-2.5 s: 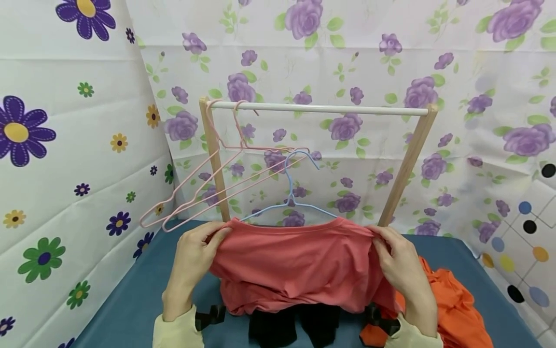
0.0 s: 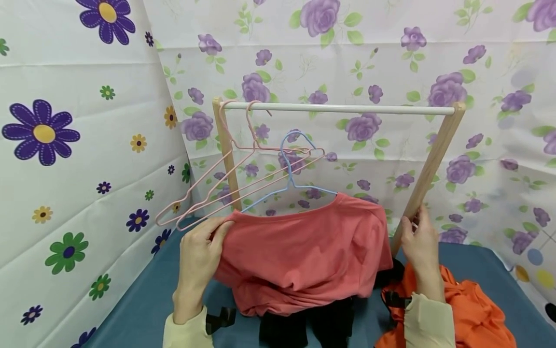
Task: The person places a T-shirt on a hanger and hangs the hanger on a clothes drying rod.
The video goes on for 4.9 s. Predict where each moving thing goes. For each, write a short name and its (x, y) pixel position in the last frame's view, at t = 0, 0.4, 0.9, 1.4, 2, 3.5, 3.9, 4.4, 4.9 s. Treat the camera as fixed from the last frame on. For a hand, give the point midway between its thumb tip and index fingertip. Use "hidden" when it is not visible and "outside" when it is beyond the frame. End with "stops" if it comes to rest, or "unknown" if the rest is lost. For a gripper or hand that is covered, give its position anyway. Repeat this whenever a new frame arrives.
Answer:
coral pink T-shirt: (302, 253) (301, 249) (295, 240) (286, 228) (286, 217) (283, 227) (277, 227) (270, 227) (269, 226)
light blue hanger: (292, 186) (289, 179) (282, 168) (280, 153) (282, 137) (279, 154) stops
left hand: (230, 220) (229, 217) (223, 207) (222, 193) (225, 178) (232, 199) (235, 201) (224, 192) (211, 178)

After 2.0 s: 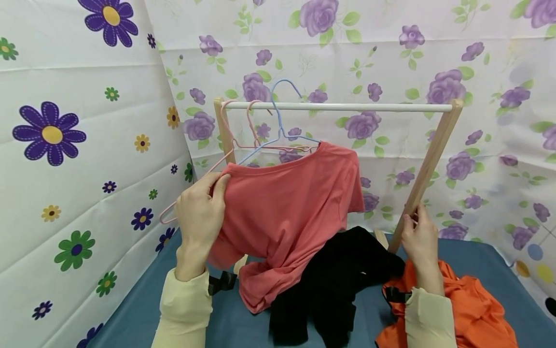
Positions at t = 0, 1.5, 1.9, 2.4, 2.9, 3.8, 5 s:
coral pink T-shirt: (287, 215) (284, 224) (278, 224) (271, 224) stops
light blue hanger: (282, 136) (279, 152) stops
pink wire hanger: (257, 158) (257, 158) (257, 158) (257, 158) (257, 158) (254, 167) (242, 166)
left hand: (227, 176) (234, 197) (237, 199) (226, 190) (214, 177) (211, 193) (193, 196)

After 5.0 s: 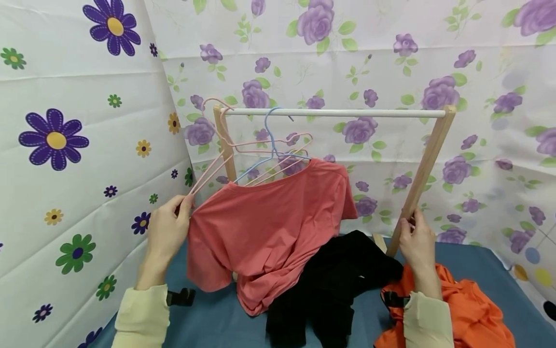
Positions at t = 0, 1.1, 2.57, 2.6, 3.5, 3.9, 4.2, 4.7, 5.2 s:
pink wire hanger: (240, 169) (208, 186) (183, 198) (184, 198) (223, 202) (240, 206) (248, 208) (262, 216) (270, 220)
left hand: (192, 200) (176, 228) (147, 237) (148, 237) (175, 233) (186, 232) (196, 233) (210, 234) (217, 235)
right hand: (399, 211) (399, 210) (400, 212) (401, 213) (395, 262) (392, 265) (397, 256) (400, 241) (407, 233)

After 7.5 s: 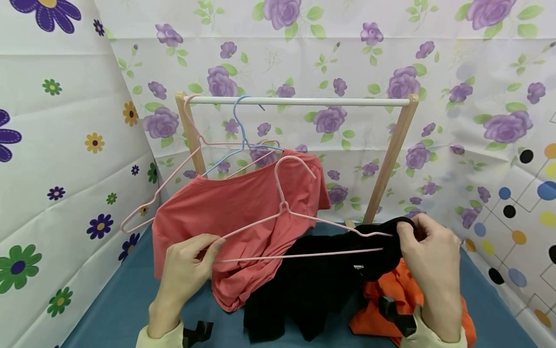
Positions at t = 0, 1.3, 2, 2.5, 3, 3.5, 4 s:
pink wire hanger: (287, 233) (265, 222) (265, 222) (260, 213) stops
left hand: (223, 240) (209, 233) stops
right hand: (400, 229) (377, 220) (369, 216) (364, 210) (367, 205) (370, 203) (366, 211)

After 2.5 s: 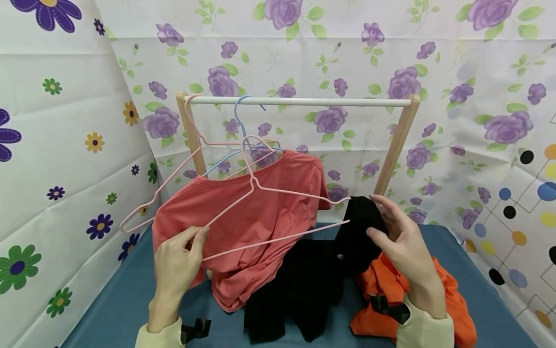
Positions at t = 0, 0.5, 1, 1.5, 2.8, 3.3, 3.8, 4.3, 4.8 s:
pink wire hanger: (261, 214) (258, 212) (262, 216) (262, 214) (271, 225) stops
right hand: (365, 210) (368, 205) (371, 204) (367, 211) (367, 217) (366, 219) (361, 229) (356, 223) (352, 224)

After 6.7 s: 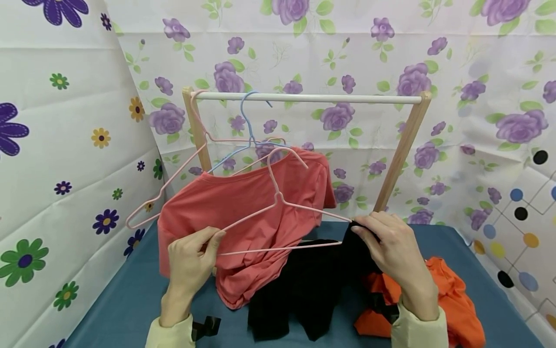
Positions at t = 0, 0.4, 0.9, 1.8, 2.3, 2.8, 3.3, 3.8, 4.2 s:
pink wire hanger: (281, 225) (284, 225) (286, 226) (288, 227) (289, 227) (293, 230) (295, 231) stops
left hand: (224, 233) (226, 233) (230, 234) (233, 236) (234, 237) (237, 238) (239, 239) stops

